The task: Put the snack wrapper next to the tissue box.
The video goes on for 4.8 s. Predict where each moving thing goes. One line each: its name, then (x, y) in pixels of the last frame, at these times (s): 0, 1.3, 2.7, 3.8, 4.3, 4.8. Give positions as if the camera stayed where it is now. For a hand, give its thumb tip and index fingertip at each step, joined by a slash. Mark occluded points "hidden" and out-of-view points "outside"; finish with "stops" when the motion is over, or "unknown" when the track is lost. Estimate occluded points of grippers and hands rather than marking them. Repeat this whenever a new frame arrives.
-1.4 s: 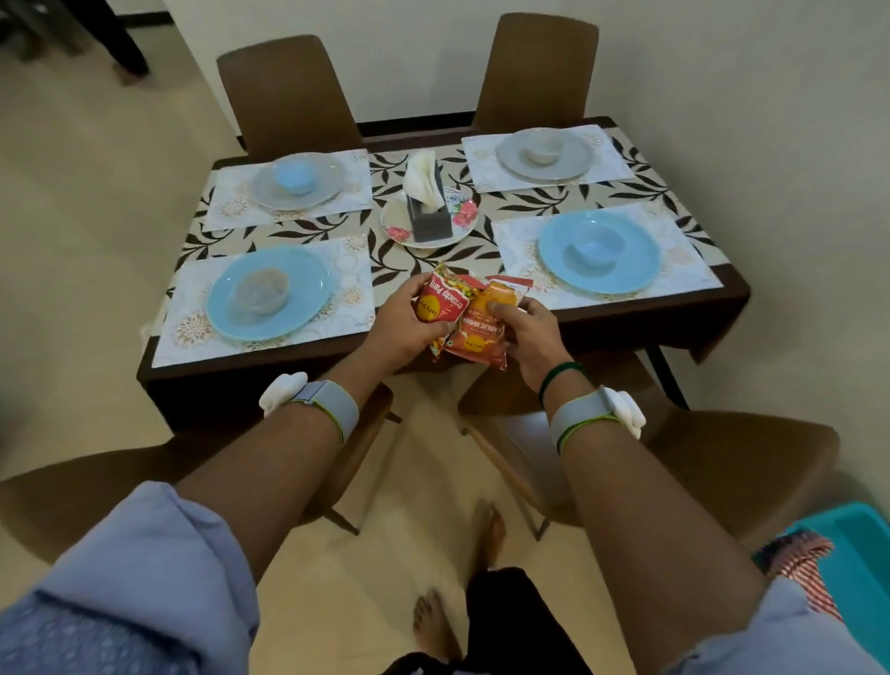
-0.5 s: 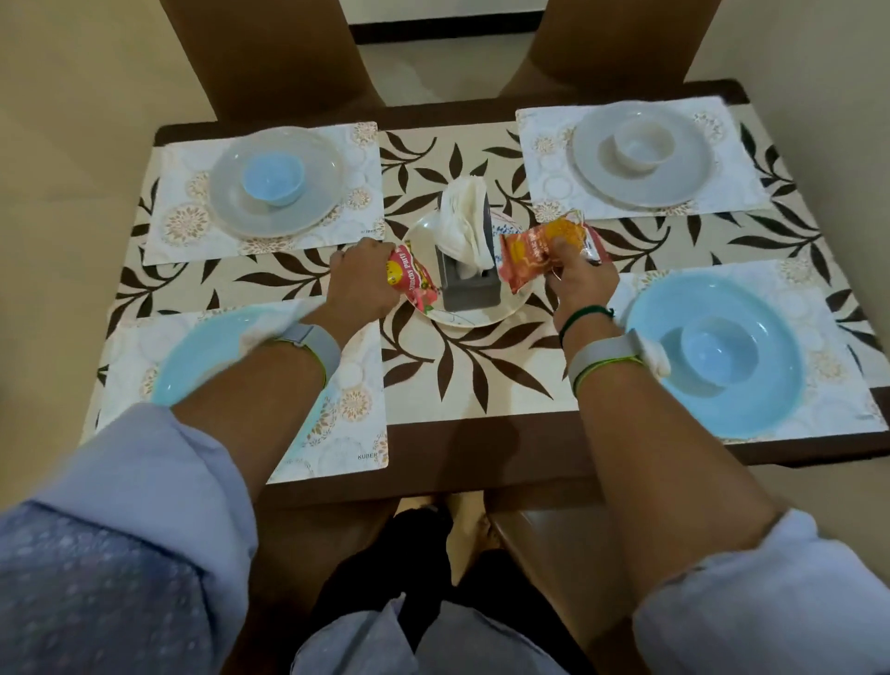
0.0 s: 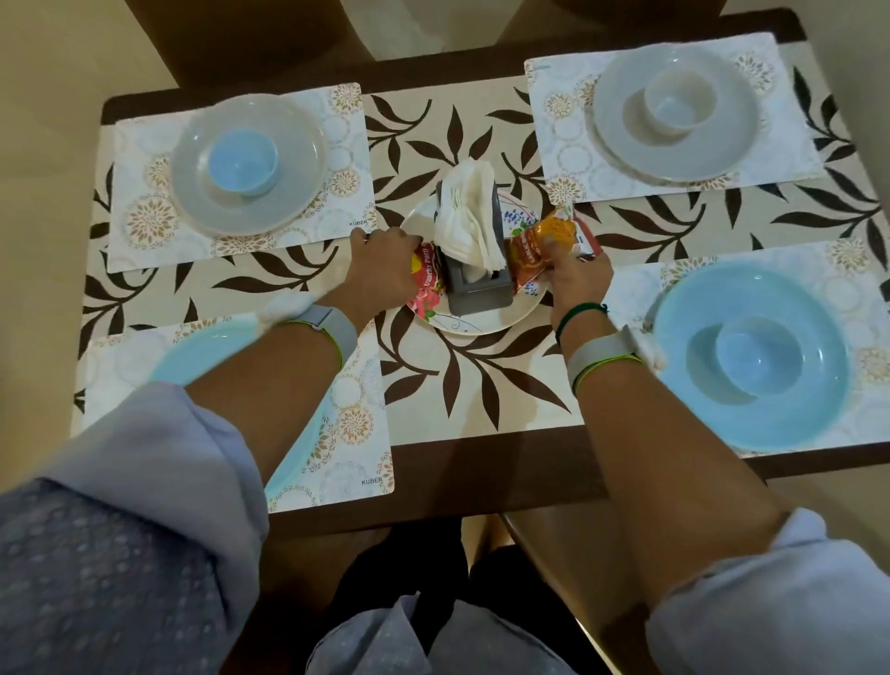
red snack packet: (424, 273) (402, 268) stops
left hand: (413, 284)/(415, 258) (595, 503)/(588, 413) outside outside outside outside
right hand: (540, 239)/(573, 247) (705, 485)/(775, 445) outside outside outside outside

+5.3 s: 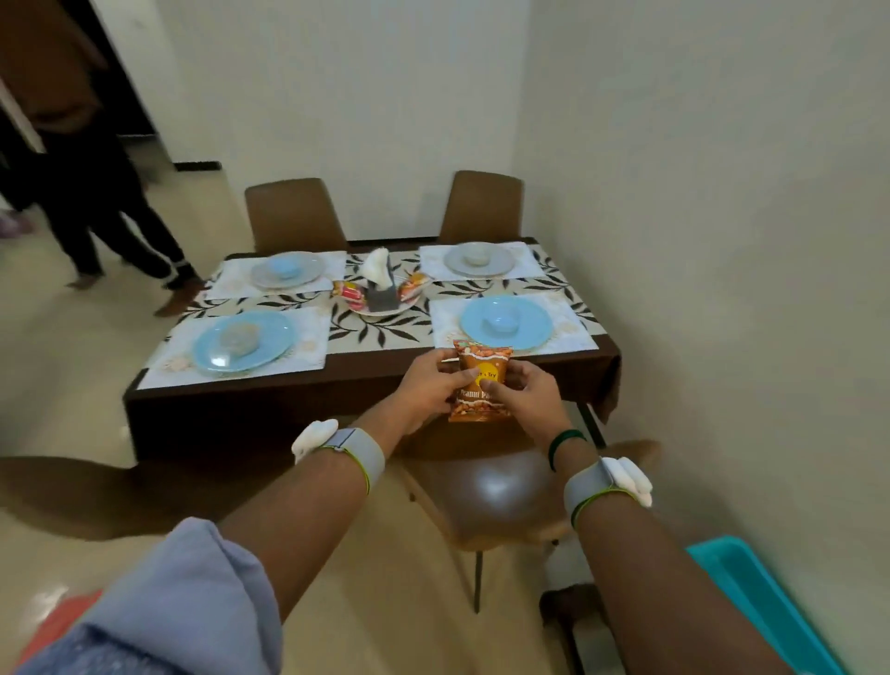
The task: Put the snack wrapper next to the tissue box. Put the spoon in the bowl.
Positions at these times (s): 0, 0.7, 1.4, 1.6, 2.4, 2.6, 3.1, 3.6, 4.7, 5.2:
brown and orange snack packet: (481, 380) (370, 297) (383, 225) (380, 217) (383, 257) (384, 254) (384, 254) (384, 254) hidden hidden
left hand: (478, 373)/(470, 359) (365, 284)/(356, 285) (378, 226)/(375, 227) (376, 219)/(372, 221) (380, 268)/(374, 273) (371, 264)/(366, 268) (369, 246)/(367, 242) (410, 254)/(410, 246) (633, 477)/(651, 453) outside
right hand: (483, 387)/(494, 371) (376, 288)/(386, 284) (385, 220)/(393, 223) (384, 217)/(390, 219) (386, 260)/(395, 266) (392, 256)/(401, 263) (419, 249)/(428, 248) (465, 265)/(472, 262) (684, 565)/(719, 580) outside

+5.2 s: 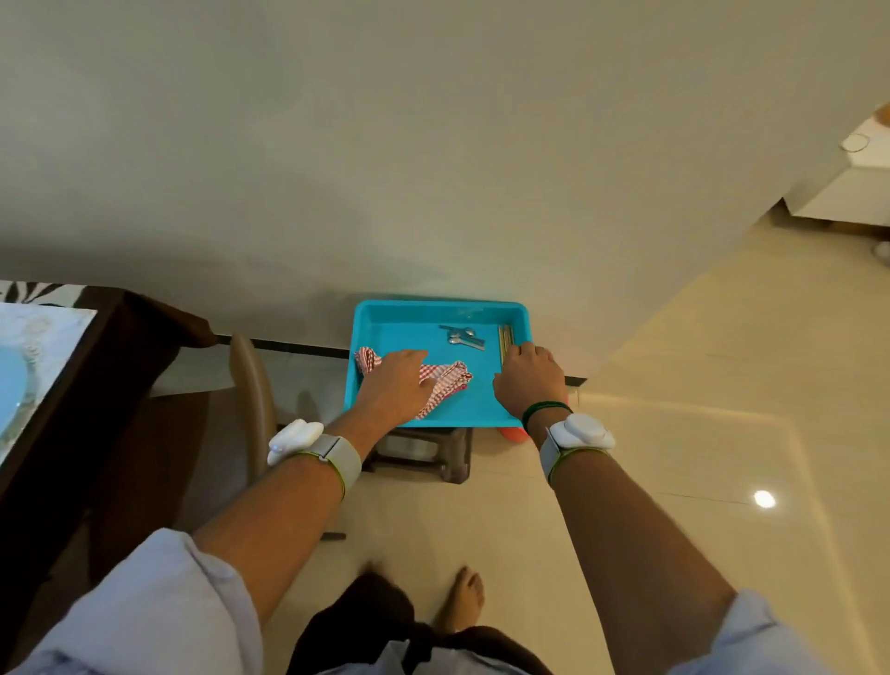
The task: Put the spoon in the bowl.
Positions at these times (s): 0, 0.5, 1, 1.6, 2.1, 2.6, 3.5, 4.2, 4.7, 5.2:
small steel spoon: (466, 340) (466, 340) (451, 334) (460, 330) (338, 275) (157, 376) outside outside outside outside
small steel spoon: hidden (458, 323) hidden hidden (350, 299) (191, 411) outside outside outside outside
small steel spoon: hidden (456, 321) hidden hidden (349, 297) (189, 412) outside outside outside outside
small steel spoon: hidden (451, 316) hidden hidden (341, 287) (176, 416) outside outside outside outside
left hand: (435, 378)/(424, 349) (421, 353)/(416, 339) (435, 354)/(432, 345) (425, 341)/(423, 336) (332, 271)/(343, 282) (148, 385)/(169, 380) outside outside outside outside
right hand: (501, 374)/(517, 360) (474, 349)/(480, 342) (466, 339)/(465, 328) (469, 336)/(472, 332) (335, 283)/(337, 296) (164, 405)/(184, 392) outside outside outside outside

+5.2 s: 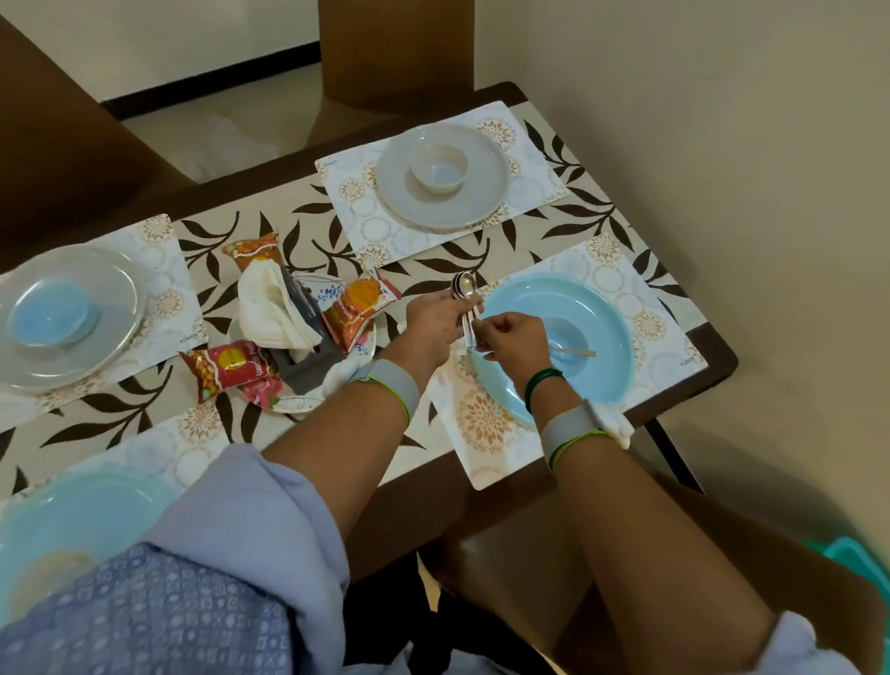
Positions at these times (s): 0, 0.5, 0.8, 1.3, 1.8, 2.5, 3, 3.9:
small steel spoon: (466, 312) (444, 176) (436, 185) (433, 178) stops
small steel spoon: (466, 306) (399, 238) (393, 234) (380, 240) (253, 311) (74, 322) (55, 325) (55, 325)
small steel spoon: (462, 306) (364, 209) (351, 202) (332, 220) (166, 352) outside outside outside
left hand: (479, 302)/(475, 298) (402, 228)/(397, 225) (394, 219)/(390, 222) (382, 231)/(374, 233) (229, 310)/(235, 314) (59, 418)/(71, 420) (48, 432)/(59, 430) outside
right hand: (479, 323)/(480, 332) (438, 184)/(436, 191) (426, 183)/(427, 186) (387, 241)/(385, 250) (269, 324)/(273, 329) (48, 343)/(56, 335) (65, 417)/(58, 423) (68, 661)/(75, 647)

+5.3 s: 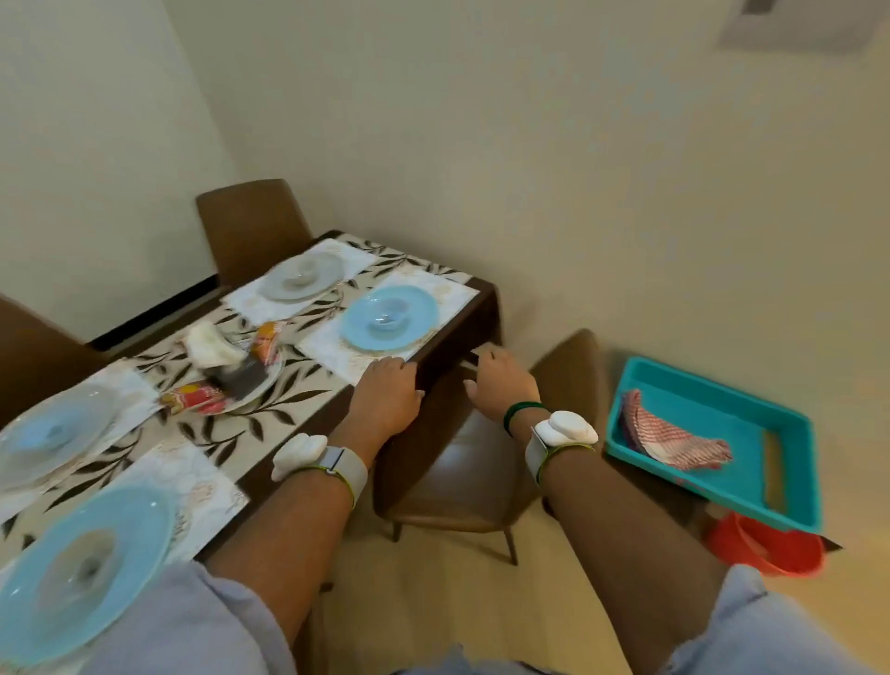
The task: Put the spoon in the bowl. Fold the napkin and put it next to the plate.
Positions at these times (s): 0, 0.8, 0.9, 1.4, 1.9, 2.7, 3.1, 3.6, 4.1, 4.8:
red checkered napkin: (667, 437) (667, 437) (667, 437) (657, 424) (646, 434) (698, 322) (623, 357) (450, 459) (337, 449) (298, 407)
stack of red checkered napkins: (667, 440) (667, 440) (667, 440) (657, 427) (649, 440) (702, 330) (630, 363) (460, 463) (347, 454) (307, 412)
left hand: (427, 387)/(418, 371) (718, 437)/(709, 422) (713, 439)/(704, 427) (653, 425)/(643, 420) (655, 420)/(630, 428) (706, 304)/(684, 312) (623, 340)/(581, 344) (427, 451)/(385, 467) (311, 458)/(299, 460) (273, 408)/(245, 422)
right hand: (471, 380)/(488, 366) (767, 455)/(779, 452) (758, 452)/(771, 450) (683, 431)/(692, 428) (658, 433)/(661, 432) (708, 311)/(684, 306) (636, 345)/(610, 340) (470, 448)/(448, 441) (349, 434)/(342, 427) (300, 382)/(296, 380)

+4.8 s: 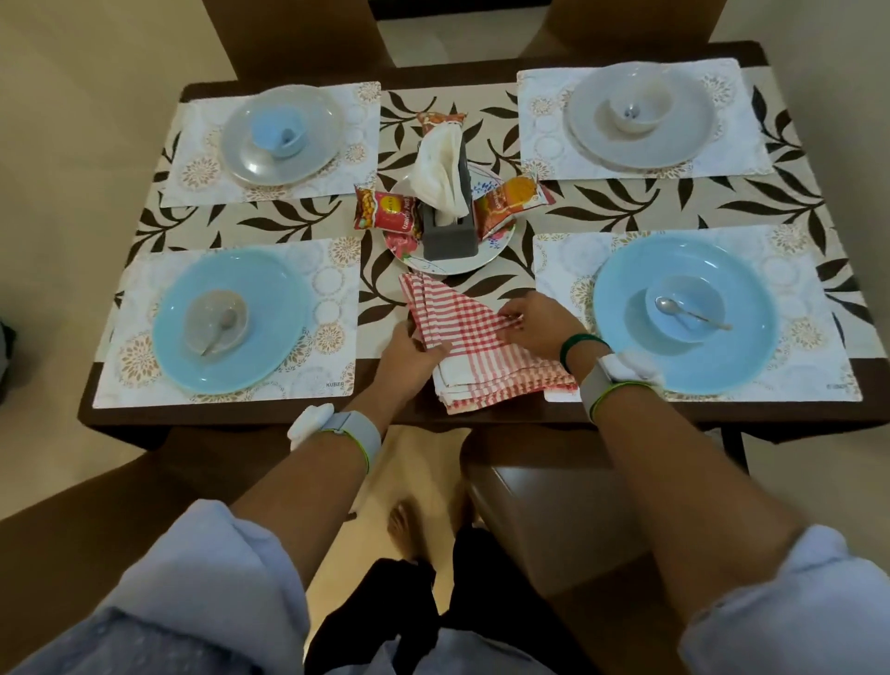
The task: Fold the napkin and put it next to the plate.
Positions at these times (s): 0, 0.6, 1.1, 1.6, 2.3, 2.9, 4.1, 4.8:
red checkered napkin: (476, 348) (490, 351) (473, 331) (412, 332) (329, 310) (105, 326) (124, 325) (124, 325)
left hand: (448, 339)/(416, 317) (454, 310)/(443, 300) (440, 302)/(438, 306) (436, 319)/(436, 326) (313, 308)/(325, 304) (108, 360)/(104, 359) (250, 280)/(261, 272) (458, 348)/(459, 317)
right hand: (500, 332)/(500, 317) (532, 345)/(546, 340) (526, 322)/(544, 324) (413, 333)/(417, 338) (361, 299)/(378, 298) (132, 279)/(132, 276) (338, 262)/(340, 261) (525, 350)/(536, 347)

